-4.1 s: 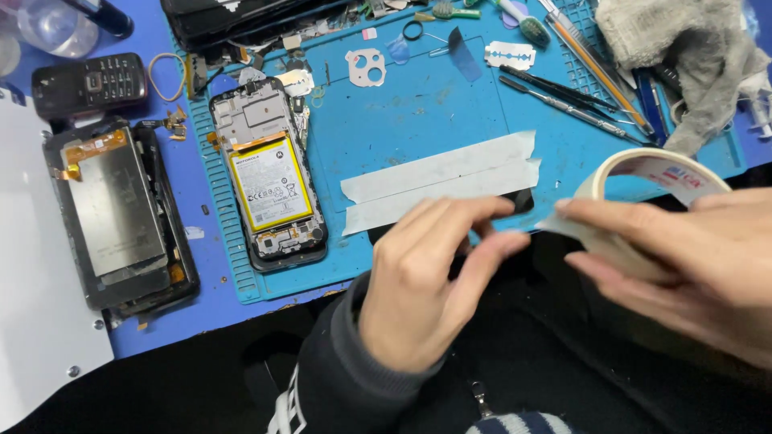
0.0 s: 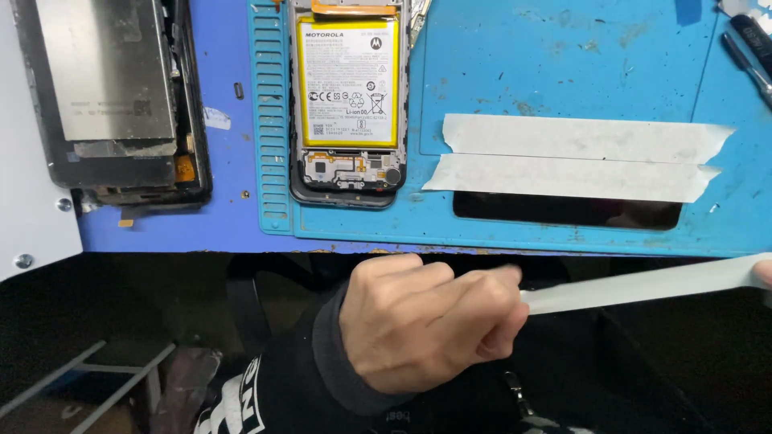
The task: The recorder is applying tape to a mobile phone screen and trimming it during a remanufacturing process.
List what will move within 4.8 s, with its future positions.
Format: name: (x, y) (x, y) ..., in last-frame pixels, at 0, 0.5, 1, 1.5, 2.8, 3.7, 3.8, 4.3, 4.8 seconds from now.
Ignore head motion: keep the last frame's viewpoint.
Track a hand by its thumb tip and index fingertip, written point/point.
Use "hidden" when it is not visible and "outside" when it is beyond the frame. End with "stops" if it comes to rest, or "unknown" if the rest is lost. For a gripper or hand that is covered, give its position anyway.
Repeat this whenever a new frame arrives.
roll of masking tape: hidden hidden (768, 234) outside outside outside outside outside outside
left hand: (514, 302)/(498, 294) (455, 218)/(419, 245) (452, 212)/(420, 237) (461, 220)/(434, 236) (467, 219)/(436, 233) (469, 215)/(440, 223) stops

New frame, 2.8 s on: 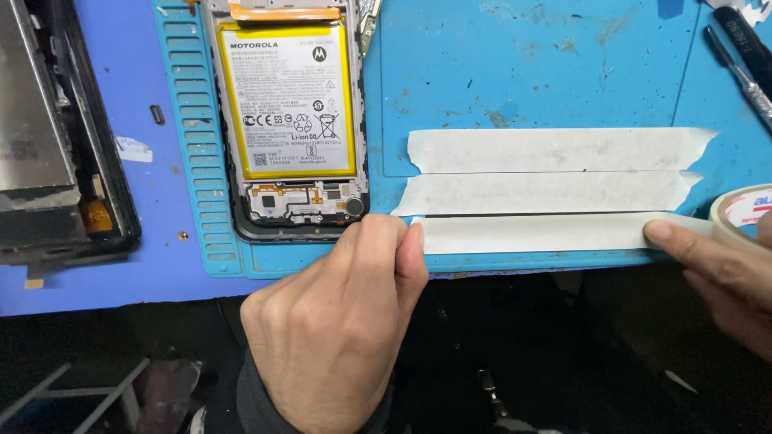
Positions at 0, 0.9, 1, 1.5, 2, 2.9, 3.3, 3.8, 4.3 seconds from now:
roll of masking tape: (744, 219) (742, 215) (740, 214) (736, 208) (733, 204) (731, 183) (705, 193) outside outside
left hand: (418, 226)/(384, 245) (418, 223)/(387, 234) (420, 222)/(387, 236) (415, 222)/(387, 236) (415, 220)/(385, 236) (408, 244)/(391, 268) (534, 315)/(473, 200) (669, 347)/(685, 209) (560, 321)/(513, 202)
right hand: (698, 280)/(661, 250) (670, 292)/(649, 249) (675, 287)/(654, 246) (667, 287)/(649, 247) (664, 265)/(646, 273) (676, 231)/(645, 196) (701, 247)/(649, 193) (709, 269)/(688, 215) (721, 266)/(706, 218)

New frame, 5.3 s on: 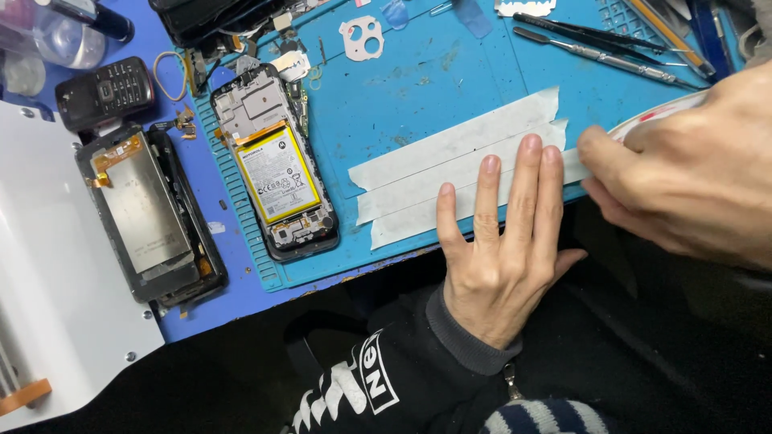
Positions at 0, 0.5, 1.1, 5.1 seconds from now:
phone screen covered with masking tape: (458, 169) (458, 169) (458, 169) (554, 212)
left hand: (577, 247)/(545, 159) (548, 206)/(548, 152) (534, 177)/(557, 132) (509, 296)/(517, 286)
right hand: (607, 183)/(601, 135) (600, 162)/(623, 143) (600, 159)/(632, 147) unknown

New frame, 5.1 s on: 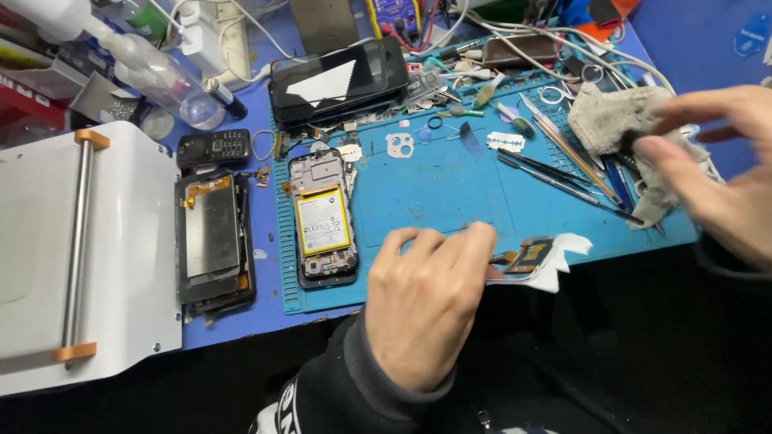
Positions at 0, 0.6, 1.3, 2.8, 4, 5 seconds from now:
phone screen covered with masking tape: (513, 262) (394, 248) (416, 263) (359, 281) (358, 268) (358, 269)
grey cleaning cloth: (627, 133) (654, 116) (600, 185) (381, 144) stops
small metal scissors: hidden (572, 105) hidden (482, 229) (446, 225) (455, 226)
left hand: (474, 264)/(478, 247) (375, 213)/(383, 186) (405, 237)/(398, 197) (354, 243)/(374, 214) (354, 236)/(365, 212) (356, 237)/(366, 212)

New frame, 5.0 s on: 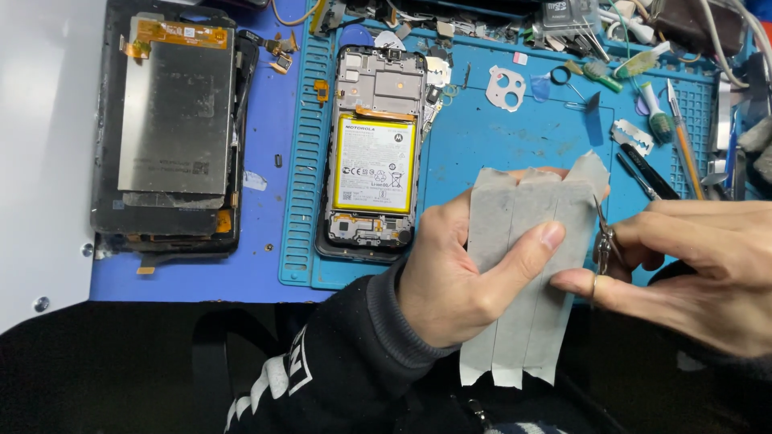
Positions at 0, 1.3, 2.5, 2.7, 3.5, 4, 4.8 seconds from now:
phone screen covered with masking tape: (525, 275) (522, 273) (530, 279) (530, 278) (536, 290) (537, 289) (542, 298)
small metal scissors: (603, 239) (623, 237) (622, 231) (616, 226) (650, 239) (677, 239) (651, 235)
left hand: (551, 234)/(565, 199) (546, 227)/(566, 185) (558, 236)/(558, 208) (558, 235)/(554, 206) (573, 250)/(572, 226) (575, 251)/(579, 225) (585, 263)/(591, 233)
right hand: (574, 283)/(609, 260) (595, 289)/(623, 266) (592, 276)/(615, 244) (588, 269)/(616, 240) (636, 283)/(646, 247) (696, 296)/(660, 239) (656, 293)/(644, 235)

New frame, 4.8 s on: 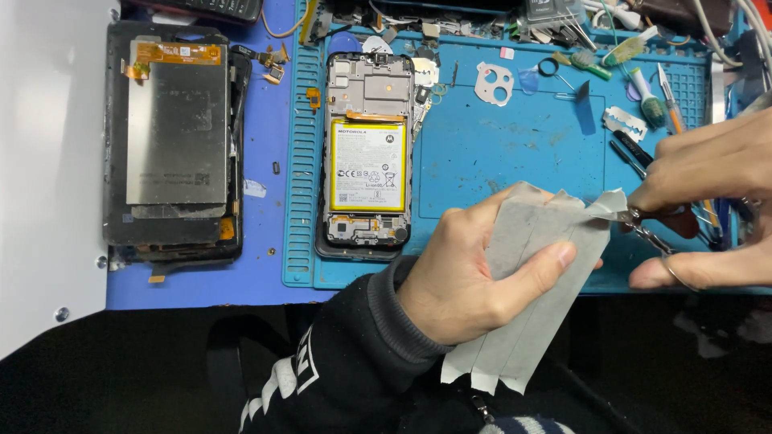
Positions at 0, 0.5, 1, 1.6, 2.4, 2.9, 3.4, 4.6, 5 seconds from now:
small metal scissors: (639, 225) (638, 226) (640, 217) (651, 214) (627, 212) (628, 204) (616, 211) (623, 214) (652, 198)
right hand: (645, 283)/(632, 226) (649, 276)/(622, 204) (661, 271)/(623, 208) (682, 273)/(635, 204) (656, 264)/(621, 198) (666, 256)/(621, 199) (629, 265)/(609, 197) (640, 273)/(614, 192) (665, 260)/(649, 180)

